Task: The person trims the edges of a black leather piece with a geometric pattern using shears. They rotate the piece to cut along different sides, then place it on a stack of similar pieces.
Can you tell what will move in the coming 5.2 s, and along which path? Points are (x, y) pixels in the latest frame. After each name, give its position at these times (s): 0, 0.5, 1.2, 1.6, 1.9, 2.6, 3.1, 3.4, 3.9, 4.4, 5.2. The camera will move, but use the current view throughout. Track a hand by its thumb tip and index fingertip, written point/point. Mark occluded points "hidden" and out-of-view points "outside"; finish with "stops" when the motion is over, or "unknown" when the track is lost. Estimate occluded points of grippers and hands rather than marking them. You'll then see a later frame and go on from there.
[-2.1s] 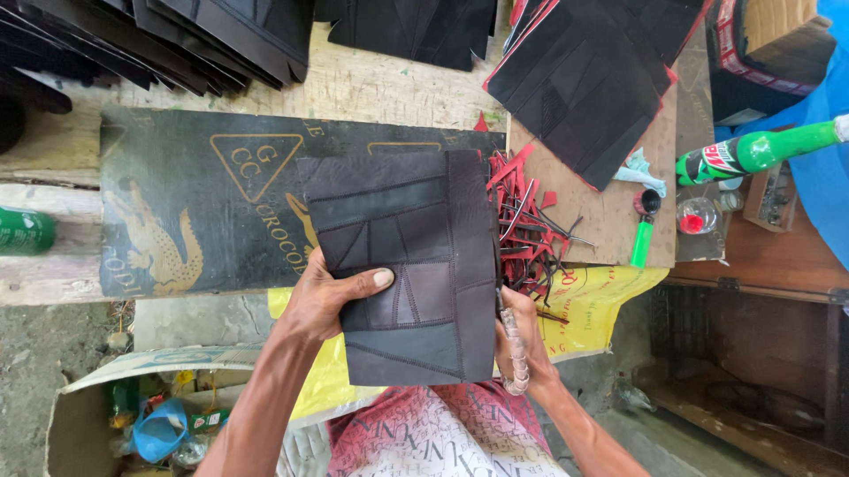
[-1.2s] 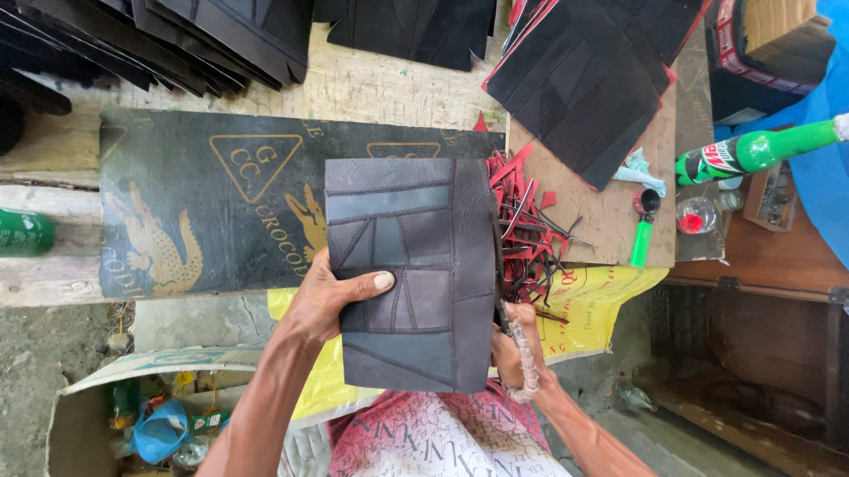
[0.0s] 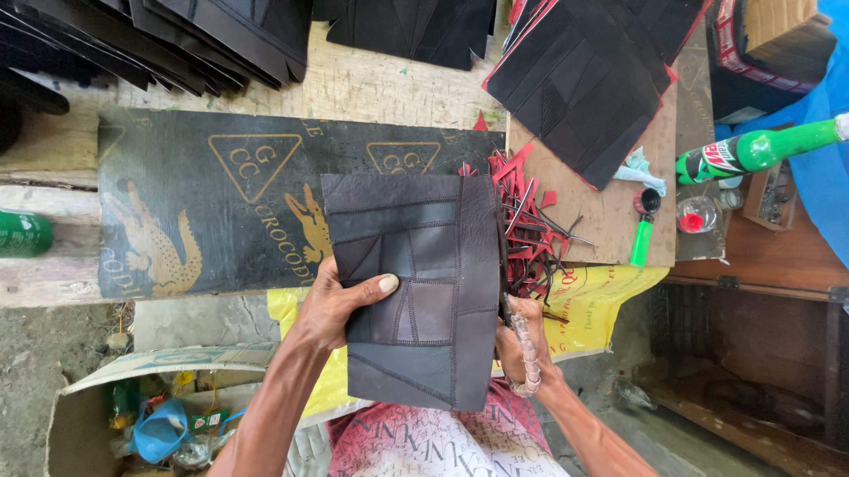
black patchwork leather piece: (417, 286) (414, 285) (417, 293) (418, 296) (424, 303) (406, 236) (439, 211) (439, 218) (417, 218) (404, 236) (396, 242)
large metal shears with wrapped handle: (507, 305) (504, 305) (509, 300) (510, 301) (511, 298) (544, 242) (579, 190) (585, 193) (558, 210) (550, 236) (543, 233)
left hand: (391, 283)/(389, 258) (389, 284)/(389, 261) (393, 291)/(394, 268) (392, 291)/(393, 263) (398, 298)/(399, 267) (388, 267)/(384, 232) (319, 241)/(347, 212) (314, 239)/(349, 219) (410, 255)/(394, 211) (379, 260)/(373, 217) (375, 262)/(373, 221)
right hand: (495, 320)/(489, 321) (491, 313)/(481, 316) (501, 319)/(487, 309) (496, 318)/(488, 313) (498, 308)/(484, 304) (521, 271)/(500, 275) (525, 238)/(538, 235) (530, 238)/(541, 230) (513, 250)/(524, 252) (556, 261)/(575, 236) (558, 247)/(576, 239)

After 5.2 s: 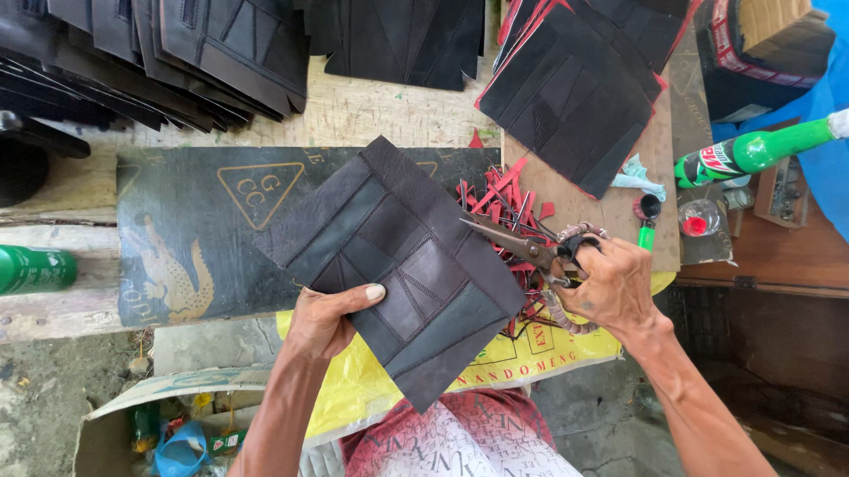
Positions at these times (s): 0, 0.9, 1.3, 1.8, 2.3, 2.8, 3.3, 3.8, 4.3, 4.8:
black patchwork leather piece: (395, 269) (393, 266) (399, 272) (413, 242) (435, 279) (430, 229) (417, 163) (400, 173) (382, 132) (379, 140)
large metal shears with wrapped handle: (540, 253) (564, 239) (541, 230) (573, 213) (589, 206) (604, 210) (539, 223) (502, 227) (475, 311) (463, 301)
left hand: (376, 290)/(372, 249) (375, 286)/(371, 246) (377, 290)/(370, 241) (343, 292)/(368, 244) (363, 292)/(367, 258) (369, 260)/(362, 219) (399, 212)/(388, 178) (407, 232)/(403, 195) (399, 200)/(394, 168) (408, 214)/(396, 184)
right hand: (555, 266)/(572, 258) (543, 264)/(558, 275) (513, 254)/(515, 256) (531, 258)/(552, 271) (544, 248)/(551, 235) (564, 220)/(552, 221) (502, 245)/(490, 248) (461, 259)/(469, 278) (457, 341)/(453, 342) (449, 328)/(443, 326)

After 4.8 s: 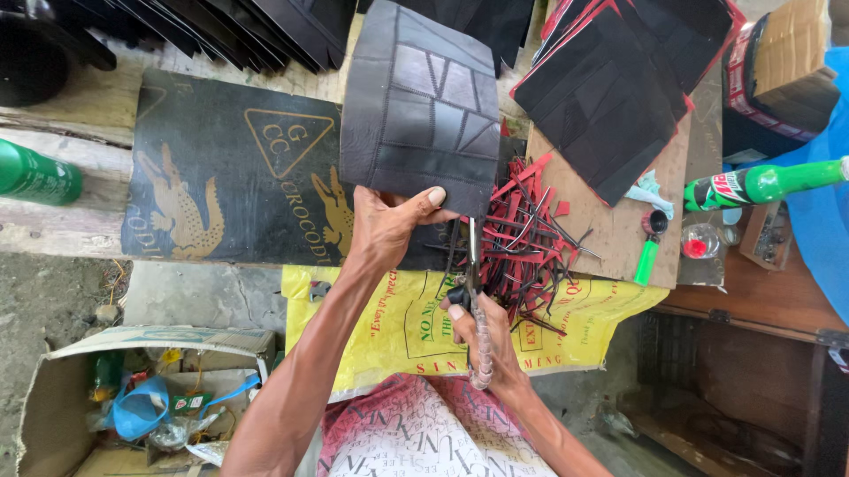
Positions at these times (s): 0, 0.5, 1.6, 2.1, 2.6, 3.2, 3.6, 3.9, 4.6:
black patchwork leather piece: (422, 109) (422, 112) (417, 110) (420, 112) (426, 116) (429, 129) (431, 129) stops
large metal shears with wrapped handle: (472, 286) (472, 284) (472, 276) (475, 278) (482, 271) (483, 275) stops
left hand: (438, 189)/(429, 157) (442, 191)/(433, 159) (448, 189)/(435, 163) (451, 188)/(436, 166) (461, 198)/(447, 178) (460, 199)/(447, 171) (459, 201)/(449, 176) (459, 201)/(450, 173) (460, 207)/(451, 183)
right hand: (455, 310)/(448, 309) (448, 305)/(456, 319) (447, 294)/(454, 309) (456, 298)/(456, 313) (459, 294)/(461, 302) (472, 310)/(466, 311) (471, 309)/(471, 315) (472, 311)/(471, 316) (471, 304)/(471, 314)

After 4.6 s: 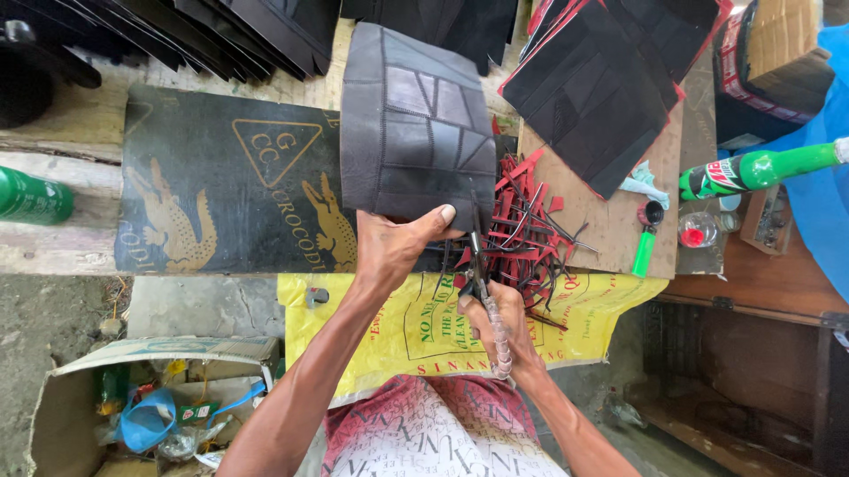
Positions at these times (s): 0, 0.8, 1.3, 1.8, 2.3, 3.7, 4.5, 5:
black patchwork leather piece: (418, 126) (420, 135) (415, 126) (408, 136) (406, 144) (394, 141) (378, 134) (416, 151)
large metal shears with wrapped handle: (479, 274) (476, 269) (475, 281) (471, 283) (469, 288) (452, 301) (466, 310) (469, 312)
left hand: (445, 206)/(435, 182) (444, 209)/(431, 174) (440, 202)/(428, 166) (434, 199)/(419, 166) (427, 205)/(416, 172) (463, 360)/(432, 292) (385, 188)/(375, 164) (379, 199)/(378, 170)
right hand: (464, 301)/(464, 311) (469, 313)/(470, 319) (466, 315)/(464, 322) (463, 319)/(464, 336) (457, 317)/(466, 347) (444, 326)/(451, 350) (454, 336)/(458, 361) (449, 340)/(459, 359)

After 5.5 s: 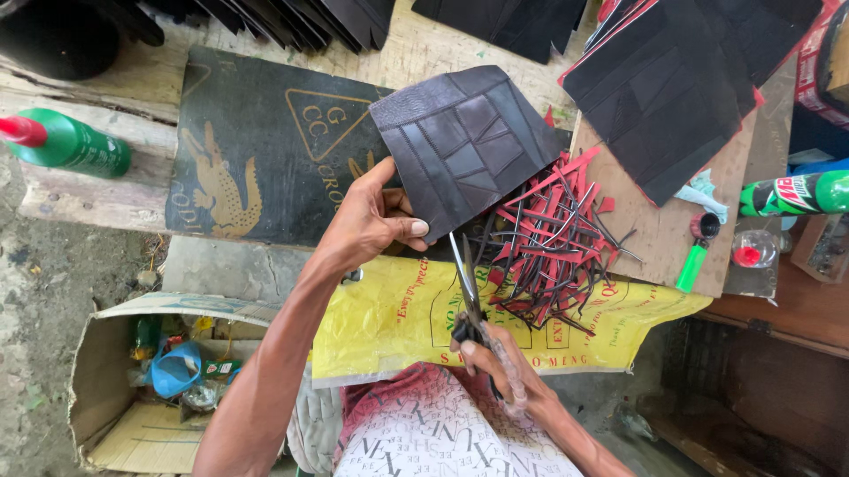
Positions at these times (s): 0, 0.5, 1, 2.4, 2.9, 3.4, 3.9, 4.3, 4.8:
large metal shears with wrapped handle: (472, 307) (454, 292) (458, 292) (463, 283) (461, 282) (463, 282) (463, 281) (460, 283) (459, 288)
left hand: (424, 227)/(427, 168) (423, 228)/(424, 181) (417, 210)/(424, 182) (438, 233)/(437, 186) (436, 233)/(439, 197) (441, 240)/(443, 214) (444, 239)/(448, 218) (439, 239)/(440, 224) (442, 247)/(442, 225)
right hand: (463, 343)/(461, 349) (440, 320)/(455, 333) (449, 317)/(454, 334) (457, 315)/(458, 323) (460, 321)/(457, 329) (456, 312)/(460, 324) (459, 324)/(454, 334) (456, 318)/(452, 330) (458, 328)/(450, 336)

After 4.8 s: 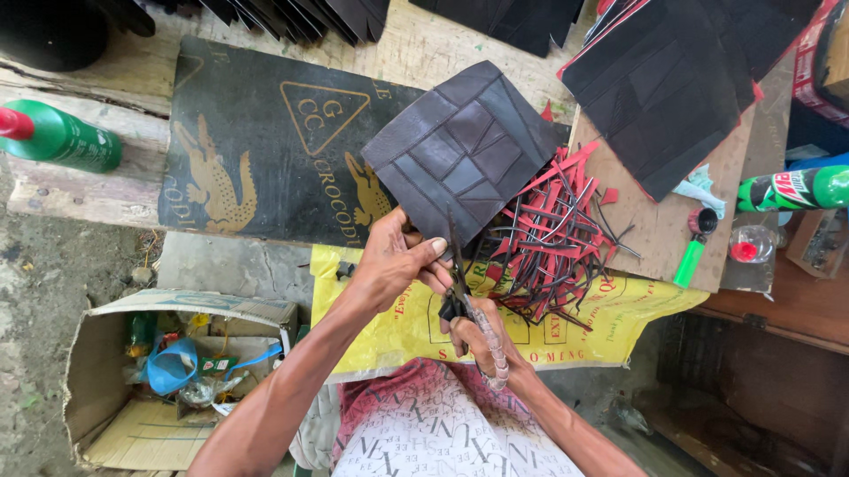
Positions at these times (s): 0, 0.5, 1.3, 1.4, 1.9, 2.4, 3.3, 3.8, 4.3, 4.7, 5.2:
black patchwork leather piece: (458, 148) (450, 152) (448, 156) (448, 156) (443, 155) (444, 157) (442, 150) (444, 149) (442, 151) (441, 136) (441, 136)
large metal shears with wrapped handle: (459, 285) (458, 281) (459, 294) (460, 295) (460, 289) (461, 298) (467, 309) (470, 314) (470, 317) (467, 310) (464, 307)
left hand: (441, 244)/(441, 222) (435, 242)/(432, 235) (442, 253)/(439, 248) (442, 254)/(441, 248) (443, 257)/(444, 261) (442, 258)/(444, 262) (443, 248)/(445, 249) (440, 250)/(442, 250) (441, 250)/(441, 252) (508, 412)/(452, 303) (511, 400)/(461, 311)
right hand: (458, 325)/(450, 333) (459, 322)/(454, 330) (457, 333)/(453, 342) (458, 334)/(454, 345) (455, 322)/(454, 336) (460, 332)/(454, 347) (463, 345)/(459, 356) (462, 344)/(466, 366) (456, 340)/(465, 367) (458, 332)/(465, 359) (455, 341)/(460, 350)

